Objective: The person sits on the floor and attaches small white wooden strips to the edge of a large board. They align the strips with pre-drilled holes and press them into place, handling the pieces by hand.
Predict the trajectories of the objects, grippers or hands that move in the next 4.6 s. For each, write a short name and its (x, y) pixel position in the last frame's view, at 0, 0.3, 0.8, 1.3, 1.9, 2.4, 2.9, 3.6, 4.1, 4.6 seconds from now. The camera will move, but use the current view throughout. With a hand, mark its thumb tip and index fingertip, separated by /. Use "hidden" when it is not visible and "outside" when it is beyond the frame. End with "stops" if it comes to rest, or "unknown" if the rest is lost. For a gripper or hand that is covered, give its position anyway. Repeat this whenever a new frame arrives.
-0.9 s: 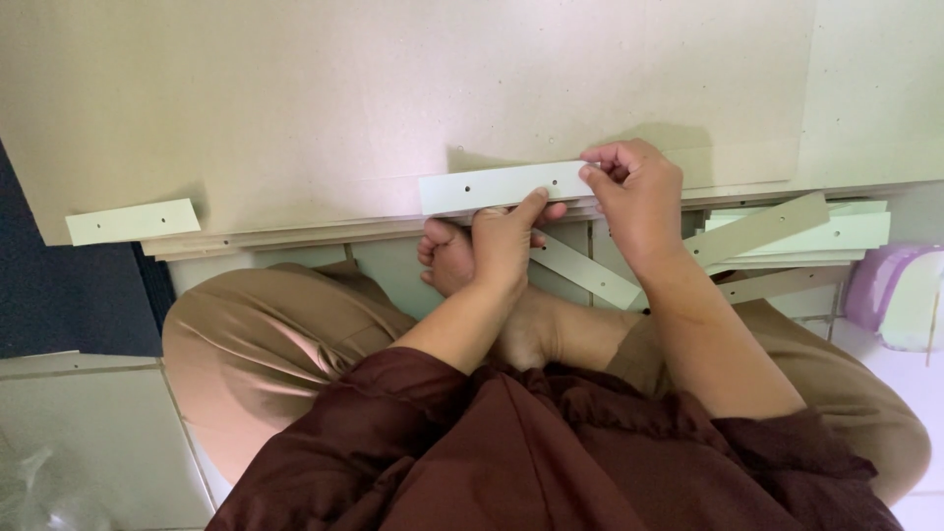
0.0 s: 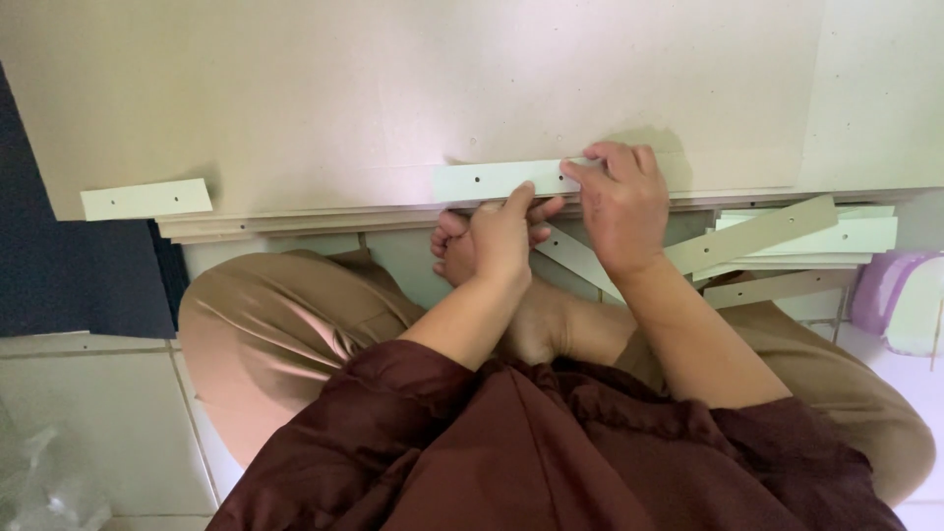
left hand: (526, 186)/(539, 195) (389, 180)/(388, 189) (451, 205)/(443, 195) (475, 174)/(454, 160) (474, 159)/(470, 163) (484, 170)/(469, 171) (482, 170)/(472, 178) (483, 155)/(468, 159) (501, 163)/(460, 153) (508, 172)/(455, 144)
right hand: (585, 169)/(569, 169) (571, 181)/(565, 163) (525, 231)/(534, 172) (520, 228)/(540, 168) (538, 224)/(554, 167) (539, 227)/(555, 165) (536, 226)/(532, 167) (536, 224)/(529, 164) (535, 220)/(531, 161) (562, 217)/(548, 167)

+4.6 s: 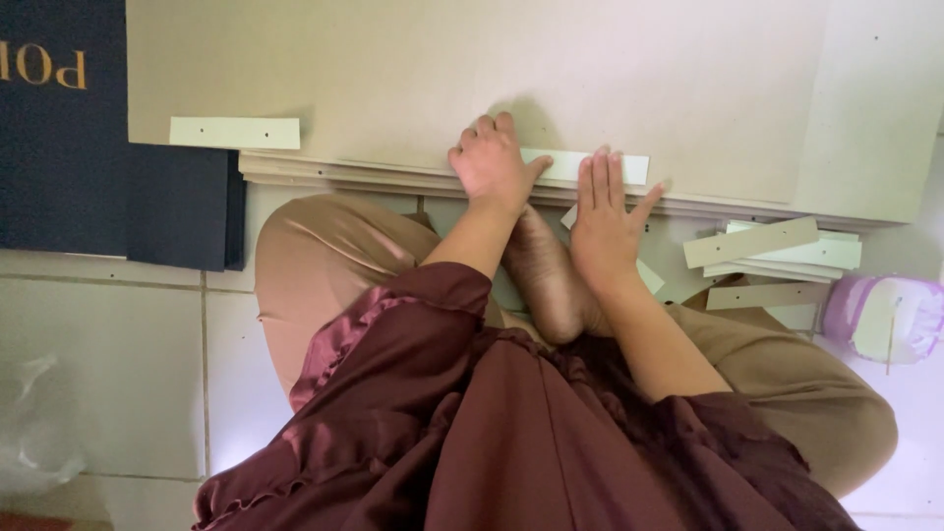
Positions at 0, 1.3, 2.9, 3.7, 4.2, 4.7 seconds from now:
white strip with two holes: (578, 165) (580, 162) (573, 187) (602, 196) (676, 228) (642, 244)
large beige cardboard sheet: (535, 87) (535, 87) (543, 91) (539, 94) (584, 104) (559, 103)
left hand: (547, 163)/(504, 131) (548, 163)/(504, 131) (359, 125)/(366, 129) (211, 191)/(232, 204) (238, 168)/(247, 179) (230, 153)/(223, 154)
right hand: (588, 210)/(584, 161) (577, 220)/(575, 180) (794, 211)/(831, 189) (891, 183)/(921, 169) (731, 240)/(723, 224) (876, 245)/(862, 241)

